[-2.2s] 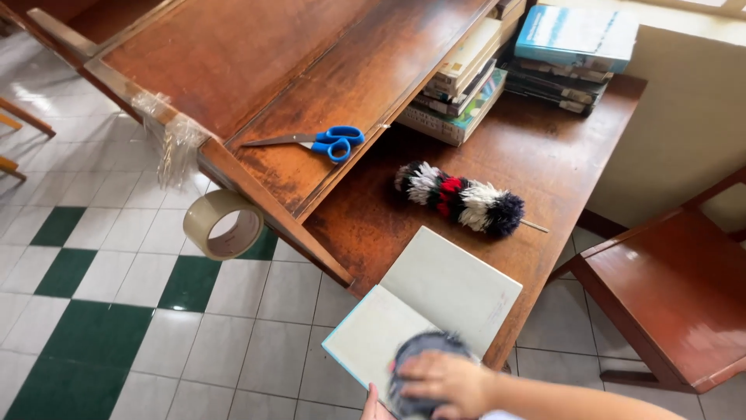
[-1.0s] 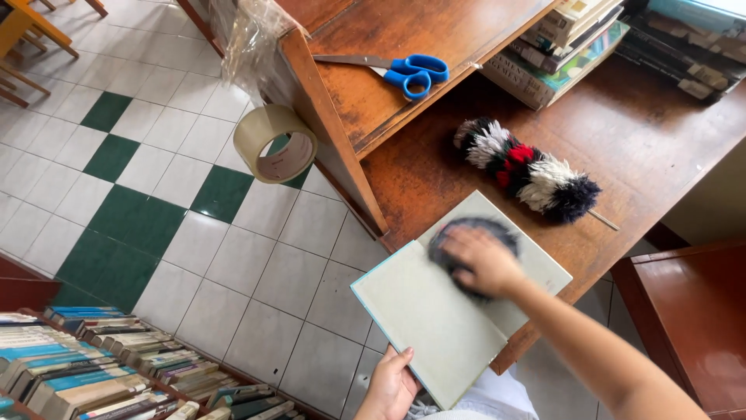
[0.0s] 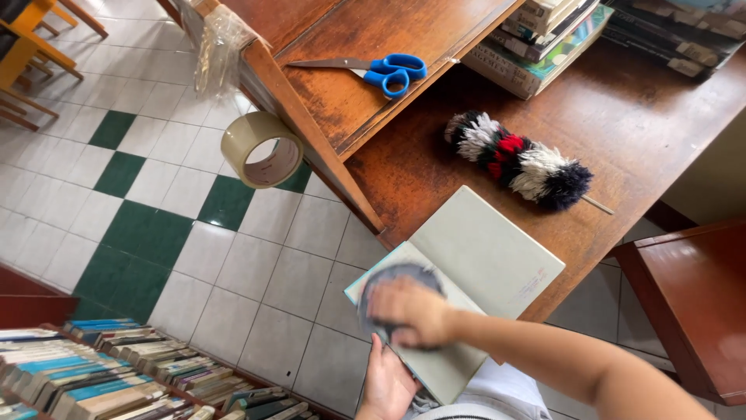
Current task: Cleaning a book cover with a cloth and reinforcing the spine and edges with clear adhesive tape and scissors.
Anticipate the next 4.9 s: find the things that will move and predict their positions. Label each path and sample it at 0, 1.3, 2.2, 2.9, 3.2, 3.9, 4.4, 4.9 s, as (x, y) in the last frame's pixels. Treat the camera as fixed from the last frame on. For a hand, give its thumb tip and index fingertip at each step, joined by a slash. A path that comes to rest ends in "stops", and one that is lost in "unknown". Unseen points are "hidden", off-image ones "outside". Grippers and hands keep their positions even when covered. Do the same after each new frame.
blue hardcover book: (452, 292) (456, 288) (452, 293) (454, 277) (486, 258) (477, 255) (508, 287) (506, 256)
round dark grey cloth: (402, 303) (507, 298) (442, 292) (458, 331) (580, 295) (583, 284) (591, 348) (595, 328)
left hand: (377, 334)/(409, 321) (405, 342)/(406, 331) (405, 342)/(402, 329) (402, 320)/(434, 310) (488, 297)/(485, 280) (483, 315)/(471, 276) (486, 334)/(494, 300) (484, 285)/(483, 265)
right hand: (401, 331)/(378, 306) (489, 327)/(469, 299) (429, 311)/(413, 282) (455, 360)/(430, 330) (568, 284)/(548, 280) (552, 251)/(550, 260) (572, 320)/(568, 324) (561, 303)/(564, 295)

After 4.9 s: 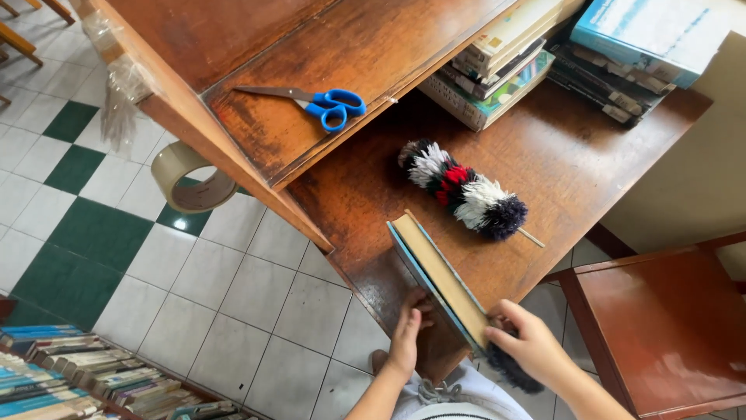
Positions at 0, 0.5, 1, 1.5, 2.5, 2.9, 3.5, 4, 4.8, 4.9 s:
blue hardcover book: (441, 286) (409, 307) (426, 301) (422, 297) (420, 309) (421, 307) (418, 309) stops
round dark grey cloth: (513, 359) (507, 369) (468, 305) (410, 253) (489, 303) (549, 337) (527, 344) (542, 334) (451, 239) (450, 240)
left hand: (418, 313)/(421, 292) (362, 336)/(360, 332) (378, 338)/(362, 333) (373, 342)/(358, 332) (383, 340)/(377, 315) (441, 294)/(428, 263) (439, 274)/(443, 264) (441, 281)/(445, 269) (451, 309)/(444, 284) (451, 310)/(445, 284)
right hand: (486, 334)/(489, 326) (481, 343)/(484, 330) (459, 319)/(448, 292) (401, 275)/(384, 250) (493, 324)/(472, 300) (552, 325)/(537, 311) (518, 314)/(513, 308) (540, 309)/(536, 300) (446, 252)/(432, 229) (441, 255)/(427, 232)

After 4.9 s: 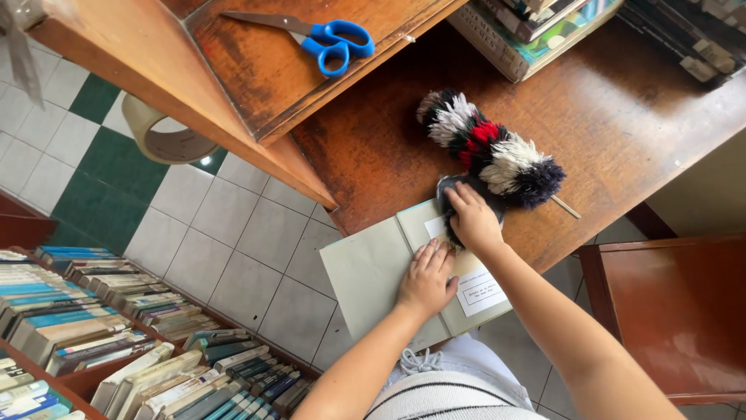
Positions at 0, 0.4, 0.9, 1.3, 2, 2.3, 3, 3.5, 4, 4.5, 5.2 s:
blue hardcover book: (420, 274) (421, 274) (421, 272) (421, 273) (422, 274) (423, 275) (421, 268) (388, 289) (390, 296) (402, 291) (439, 275)
round dark grey cloth: (466, 205) (462, 222) (491, 313) (482, 317) (552, 236) (557, 237) (554, 232) (556, 236) (390, 270) (422, 267) (477, 233)
left hand: (458, 279)/(454, 253) (457, 279)/(454, 254) (456, 276)/(456, 250) (454, 273)/(454, 250) (431, 272)/(433, 248) (357, 295)/(324, 283) (357, 301)/(347, 290) (363, 299)/(338, 297) (370, 315)/(349, 294) (392, 329)/(371, 305) (153, 176)/(215, 168)
right hand: (455, 219)/(443, 193) (458, 237)/(440, 212) (486, 330)/(465, 317) (473, 333)/(450, 318) (511, 263)/(510, 245) (509, 279)/(520, 258) (493, 302)/(495, 272) (522, 249)/(533, 223) (368, 280)/(358, 246) (403, 272)/(391, 248) (380, 53)/(363, 41)

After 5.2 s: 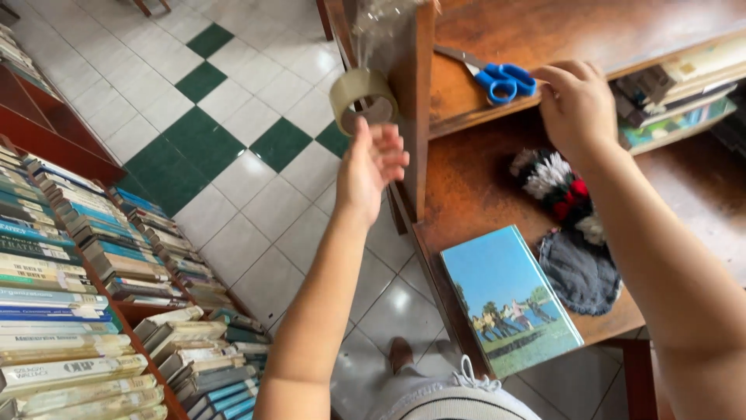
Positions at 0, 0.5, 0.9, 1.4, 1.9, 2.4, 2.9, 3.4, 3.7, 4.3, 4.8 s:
blue-handled scissors: (483, 70) (500, 76) (655, 33) (485, 248) (386, 209) (382, 202) (379, 213) (325, 147) (315, 3) outside outside
roll of clear tape: (362, 102) (360, 102) (355, 116) (353, 151) (354, 177) (347, 177) (346, 222) (336, 221) (310, 146) (356, 71) (374, 103)
left hand: (363, 125)/(398, 136) (351, 78)/(346, 70) (338, 102)/(348, 117) (331, 135)/(346, 151) (349, 160)/(352, 150) (351, 167)/(351, 152) (347, 217)/(348, 204) (293, 232)/(324, 210) (249, 134)/(282, 156) outside/(330, 29) (333, 37)/(361, 85)
right hand: (542, 90)/(531, 78) (525, 89)/(541, 87) (650, 100)/(651, 75) (493, 274)/(491, 245) (403, 240)/(428, 252) (403, 224)/(414, 234) (378, 258)/(399, 230) (334, 205)/(337, 181) (357, 77)/(357, 53) outside (464, 38)/(473, 35)

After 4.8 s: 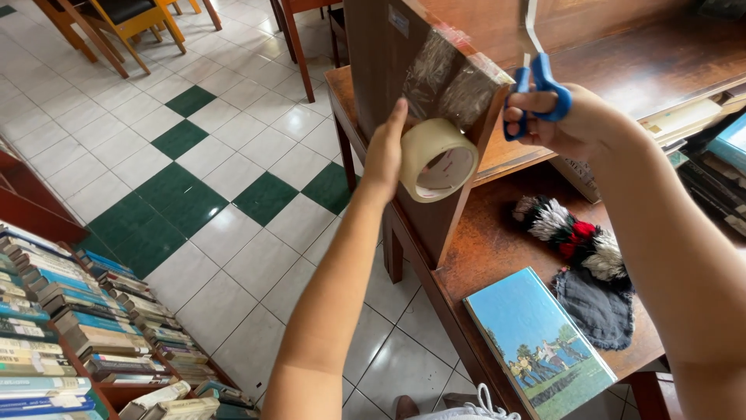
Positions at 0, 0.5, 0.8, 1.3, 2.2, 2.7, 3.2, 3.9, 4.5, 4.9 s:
blue-handled scissors: (534, 58) (593, 132) (569, 214) (559, 282) (426, 265) (399, 240) (446, 307) (530, 136) (532, 151) (532, 151)
small piece of clear tape: hidden hidden hidden hidden hidden (340, 181) (348, 279) (435, 320) (483, 301) (466, 311)
left hand: (405, 104)/(421, 144) (377, 146)/(388, 155) (402, 138)/(410, 124) (392, 174)/(393, 157) (350, 199)/(344, 168) (343, 193)/(327, 159) (351, 293)/(350, 272) (436, 318)/(434, 314) (481, 298)/(476, 292) (470, 310)/(459, 307)
right hand: (514, 105)/(515, 102) (576, 189)/(565, 190) (559, 260)/(547, 259) (558, 327)/(552, 333) (424, 298)/(448, 304) (397, 269)/(422, 281) (461, 339)/(475, 339) (547, 132)/(555, 136) (494, 303)/(491, 298) (561, 297)/(560, 295)

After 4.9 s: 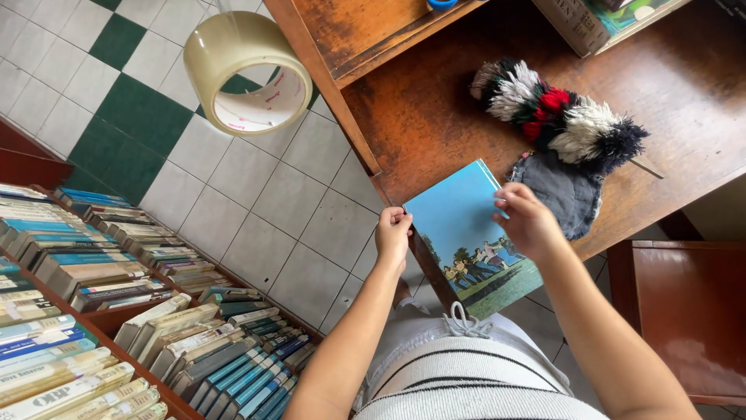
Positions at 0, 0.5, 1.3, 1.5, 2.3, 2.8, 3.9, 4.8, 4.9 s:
blue hardcover book: (476, 239) (480, 241) (481, 243) (481, 244) (486, 243) (488, 244) (529, 226) (535, 215) (535, 216)
small piece of clear tape: (408, 216) (410, 203) (416, 196) (416, 194) (413, 196) (415, 198) (521, 128) (543, 110) (542, 110)
left hand: (411, 216)/(402, 212) (415, 201)/(405, 196) (408, 191)/(411, 201) (408, 190)/(410, 202) (406, 190)/(410, 201) (412, 196)/(409, 203) (512, 141)/(510, 131) (545, 116)/(538, 108) (545, 115)/(538, 107)
right hand: (506, 193)/(506, 191) (527, 174)/(526, 171) (421, 198)/(417, 193) (423, 199)/(421, 188) (422, 200)/(430, 192) (425, 203)/(429, 194) (536, 154)/(538, 110) (551, 114)/(549, 102) (545, 117)/(545, 99)

